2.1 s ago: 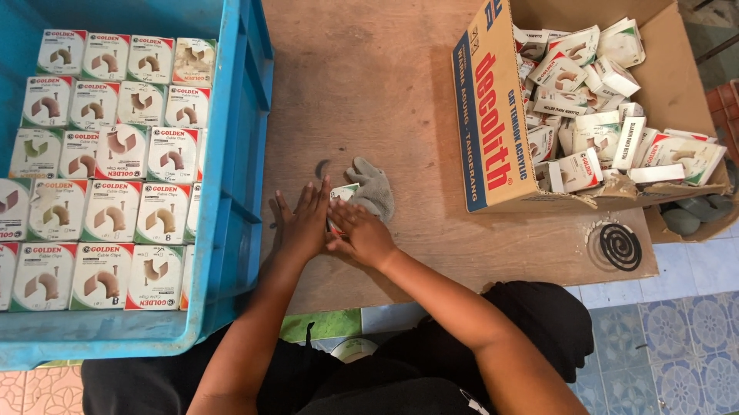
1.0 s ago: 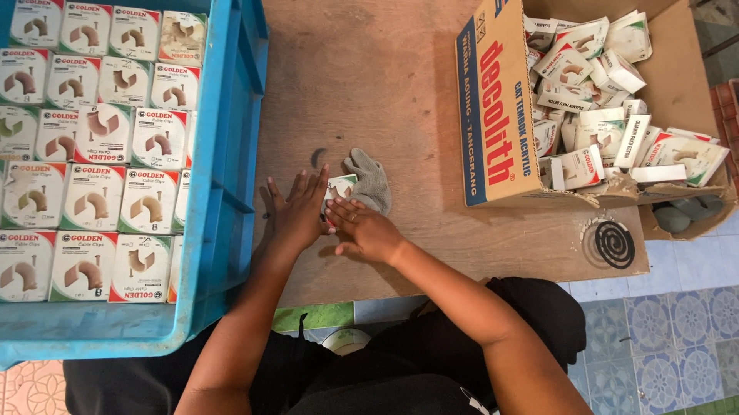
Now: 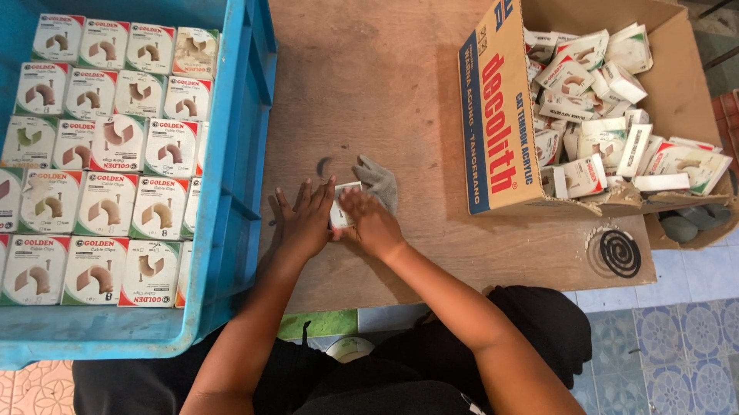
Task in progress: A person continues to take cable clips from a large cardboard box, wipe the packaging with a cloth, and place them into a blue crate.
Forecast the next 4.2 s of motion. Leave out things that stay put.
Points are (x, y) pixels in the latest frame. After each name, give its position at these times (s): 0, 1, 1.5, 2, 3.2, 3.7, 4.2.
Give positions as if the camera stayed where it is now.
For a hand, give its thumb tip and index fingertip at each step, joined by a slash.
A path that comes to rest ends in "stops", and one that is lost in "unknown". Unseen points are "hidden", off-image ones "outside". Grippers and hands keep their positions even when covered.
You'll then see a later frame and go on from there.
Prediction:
left hand: (332, 235)/(333, 176) (336, 235)/(331, 177) (338, 240)/(332, 176) (339, 239)/(335, 185) (347, 196)/(349, 192) (347, 241)/(342, 206) (346, 236)/(343, 206)
right hand: (333, 233)/(341, 196) (325, 235)/(333, 197) (340, 264)/(334, 231) (344, 233)/(344, 180) (355, 199)/(353, 185) (355, 234)/(345, 215) (362, 193)/(360, 177)

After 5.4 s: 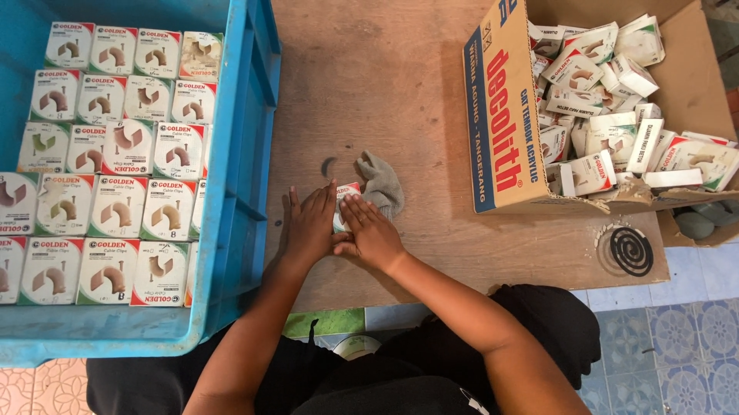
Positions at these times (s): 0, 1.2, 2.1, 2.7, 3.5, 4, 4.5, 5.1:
right hand: (333, 255)/(341, 204) (335, 251)/(342, 207) (336, 256)/(332, 217) (327, 247)/(332, 202) (338, 252)/(342, 207) (338, 260)/(338, 210) (324, 234)/(330, 189) (339, 255)/(343, 208)

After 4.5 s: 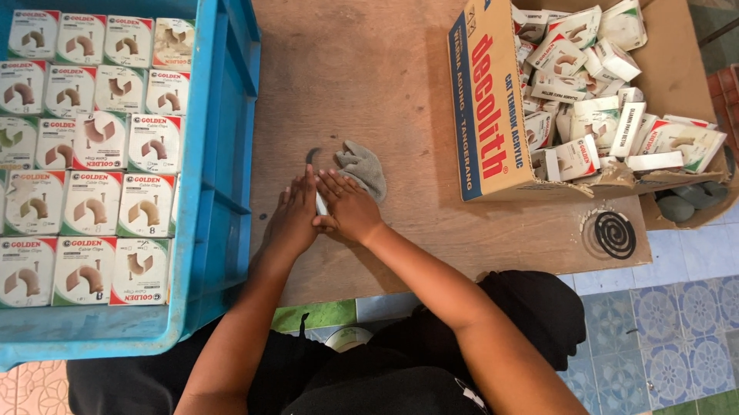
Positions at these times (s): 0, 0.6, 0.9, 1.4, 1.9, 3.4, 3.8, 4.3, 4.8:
left hand: (322, 229)/(308, 168) (333, 229)/(314, 168) (333, 227)/(312, 169) (335, 237)/(311, 168) (329, 230)/(308, 163) stops
right hand: (311, 225)/(316, 180) (326, 246)/(330, 199) (318, 223)/(325, 180) (334, 250)/(329, 206) (340, 255)/(329, 221) (321, 227)/(327, 184) (330, 261)/(327, 211) (318, 239)/(319, 196) (320, 239)/(321, 194)

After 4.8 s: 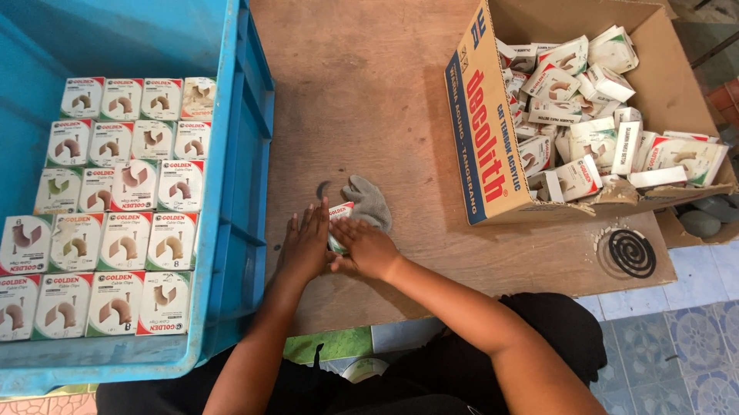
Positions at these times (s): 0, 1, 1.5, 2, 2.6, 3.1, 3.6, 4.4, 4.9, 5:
left hand: (339, 264)/(324, 201) (346, 262)/(320, 199) (338, 257)/(321, 200) (343, 260)/(324, 200) (345, 259)/(325, 201) (343, 261)/(324, 199) (341, 262)/(323, 199) (348, 262)/(324, 200) (342, 257)/(330, 199) (337, 247)/(333, 197)
right hand: (330, 270)/(331, 227) (351, 277)/(342, 250) (322, 258)/(327, 216) (335, 269)/(336, 227) (337, 263)/(340, 221) (328, 278)/(331, 228) (328, 277)/(328, 231) (342, 245)/(338, 203) (354, 257)/(340, 201) (352, 243)/(339, 195)

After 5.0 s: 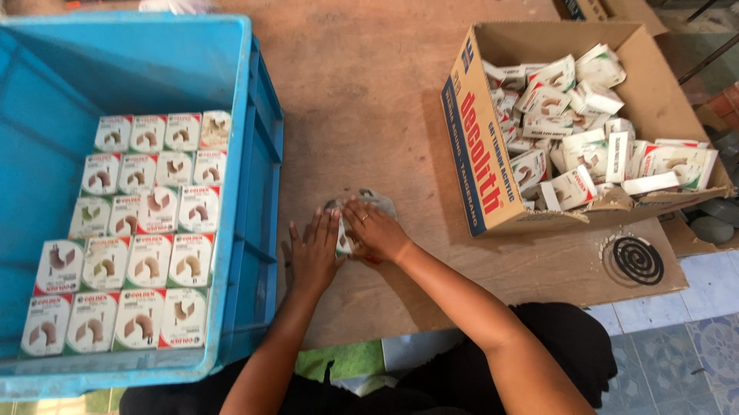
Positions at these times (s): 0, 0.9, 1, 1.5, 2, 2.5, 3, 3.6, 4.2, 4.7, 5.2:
small white Golden cable clip box: (351, 235) (336, 235) (338, 240) (345, 247) (347, 250) stops
grey glove used as a wiping cloth: (374, 213) (374, 218) (372, 219) (369, 223) (368, 220) (371, 220) (368, 225) (372, 223) (371, 217) (368, 222) (365, 226)
left hand: (342, 259)/(337, 211) (341, 247)/(344, 242) (344, 262)/(347, 251) (358, 283)/(352, 268) (347, 276)/(343, 251) (347, 278)/(346, 250) (350, 282)/(350, 252) (351, 285)/(345, 241) (352, 282)/(337, 226) (346, 283)/(335, 228) (350, 290)/(331, 225)
right hand: (357, 255)/(344, 209) (355, 244)/(351, 240) (356, 255)/(355, 253) (367, 273)/(361, 269) (369, 265)/(363, 264) (379, 262)/(366, 251) (372, 269)/(361, 271) (358, 293)/(355, 261) (342, 271)/(341, 241) (335, 288)/(338, 255) (356, 296)/(346, 273)

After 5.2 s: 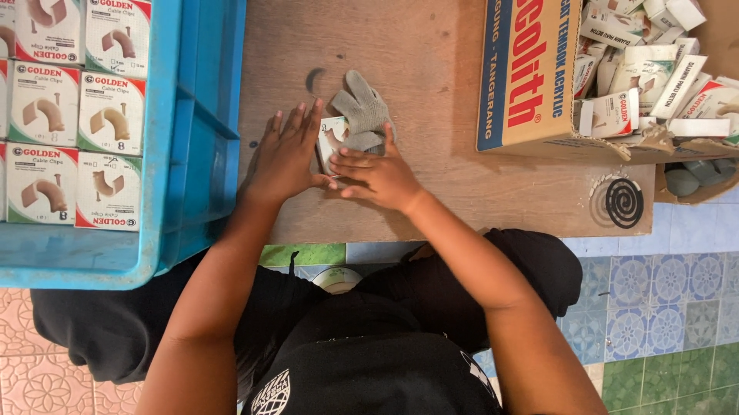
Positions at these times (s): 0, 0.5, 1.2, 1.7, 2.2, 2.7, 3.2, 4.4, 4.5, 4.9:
small white Golden cable clip box: (337, 146) (338, 146) (340, 146) (341, 144) (342, 146) (341, 145) (337, 148) (339, 150) (341, 150) (360, 144)
grey glove used as a wiping cloth: (363, 113) (364, 115) (373, 104) (371, 109) (374, 119) (375, 121) (361, 122) (387, 101) stops
left hand: (331, 188)/(319, 101) (335, 190)/(322, 100) (330, 181)/(323, 104) (328, 179)/(327, 107) (330, 180)/(330, 106) (330, 182)/(327, 106) (325, 178)/(327, 105) (328, 186)/(328, 133) (329, 186)/(328, 133) (341, 186)/(348, 126)
right hand: (339, 198)/(328, 168) (350, 201)/(340, 174) (334, 158)/(341, 120) (333, 181)/(337, 140) (331, 205)/(346, 156) (328, 213)/(343, 161) (316, 217)/(318, 166) (354, 186)/(344, 131) (356, 186)/(346, 130) (374, 183)/(368, 120)

